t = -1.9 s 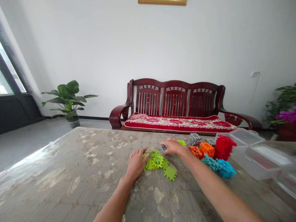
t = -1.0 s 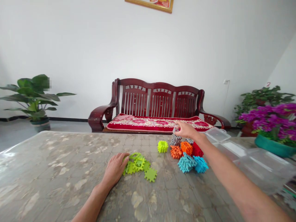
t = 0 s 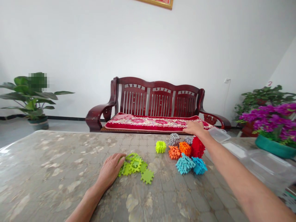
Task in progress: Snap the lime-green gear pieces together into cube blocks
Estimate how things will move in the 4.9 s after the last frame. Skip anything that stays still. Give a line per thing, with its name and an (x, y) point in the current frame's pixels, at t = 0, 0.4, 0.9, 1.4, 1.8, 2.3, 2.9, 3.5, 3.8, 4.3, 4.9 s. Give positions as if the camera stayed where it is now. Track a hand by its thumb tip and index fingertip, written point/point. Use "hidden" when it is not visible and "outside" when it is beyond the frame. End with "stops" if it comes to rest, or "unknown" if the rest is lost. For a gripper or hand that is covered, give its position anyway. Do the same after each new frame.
bright lime gear tile: hidden (136, 162) (140, 159) (141, 159) (159, 145) stops
light green solid gear: hidden hidden hidden hidden (143, 158) (143, 158) (142, 158) (146, 149) (145, 151) stops
green solid gear: hidden hidden hidden hidden (149, 161) (149, 161) (149, 161) (149, 161) (149, 161) (150, 158) (152, 154)
left hand: (124, 158)/(127, 157) (118, 154)/(123, 152) (121, 157)/(124, 146) (116, 154)/(117, 146) (117, 157)/(119, 150) (118, 159)/(121, 152) stops
right hand: (185, 130)/(187, 128) (147, 169)/(147, 151) (144, 163)/(142, 154) (141, 165)/(141, 156) (159, 149)/(159, 137) (163, 147)/(164, 135) (142, 162)/(142, 152) (147, 153)/(147, 141) (148, 154)/(145, 146) (149, 159)/(148, 155) (155, 150)/(154, 157)

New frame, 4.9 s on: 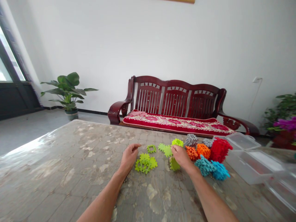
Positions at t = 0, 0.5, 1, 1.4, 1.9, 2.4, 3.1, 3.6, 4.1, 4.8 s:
green solid gear: (168, 151) (164, 159) (163, 158) (162, 145) (162, 146) (163, 145) (163, 145) (163, 145) hidden hidden
green solid square gear tile: (174, 164) (174, 164) (174, 164) (174, 164) (174, 164) (172, 171) (165, 157) (164, 150) (161, 143) hidden
right hand: (171, 148)/(170, 154) (168, 151)/(166, 152) (165, 162)/(163, 152) (163, 148)/(162, 138) (164, 150)/(160, 144) (176, 178)/(171, 165) (169, 163)/(166, 151) (166, 155)/(164, 145) (164, 148)/(162, 137) (152, 146)/(149, 143)

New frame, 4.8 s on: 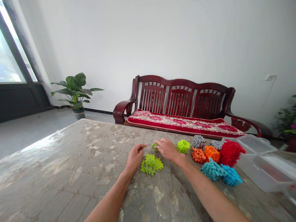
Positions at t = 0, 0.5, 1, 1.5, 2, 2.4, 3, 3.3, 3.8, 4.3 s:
green ring gear: (155, 147) (155, 147) (166, 142) (170, 144) stops
bright lime square gear tile: (158, 165) (158, 165) (158, 165) (158, 163) (162, 160) (167, 160) (175, 149) (184, 141) stops
right hand: (157, 147)/(154, 143) (154, 153)/(155, 143) (167, 145)/(165, 134) (160, 167)/(154, 152) (165, 160)/(161, 155) (165, 162)/(166, 153) (175, 154)/(174, 140) (186, 143)/(184, 131) (161, 163)/(153, 152) (152, 164)/(149, 152)

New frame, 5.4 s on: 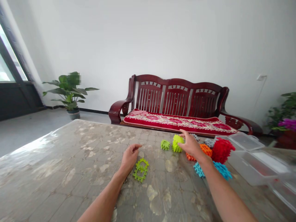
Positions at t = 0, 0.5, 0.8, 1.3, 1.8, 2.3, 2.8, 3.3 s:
green hollow gear frame: (140, 174) (140, 174) (140, 174) (148, 163) (151, 160) (147, 149) (146, 150) (148, 153)
green hollow gear frame: (142, 165) (142, 165) (143, 166) (153, 158) (155, 158) (162, 154) (160, 160) (163, 162)
left hand: (137, 151)/(141, 147) (136, 152)/(141, 147) (136, 150)/(139, 145) (138, 150)/(142, 146) (149, 164)/(149, 156) (144, 152)/(144, 154) (143, 152)/(144, 153) (142, 154)/(146, 151)
right hand: (180, 143)/(179, 130) (179, 145)/(176, 133) (150, 176)/(143, 159) (153, 164)/(153, 158) (154, 164)/(156, 155) (165, 156)/(162, 153) (166, 166)/(158, 153) (165, 164)/(160, 152)

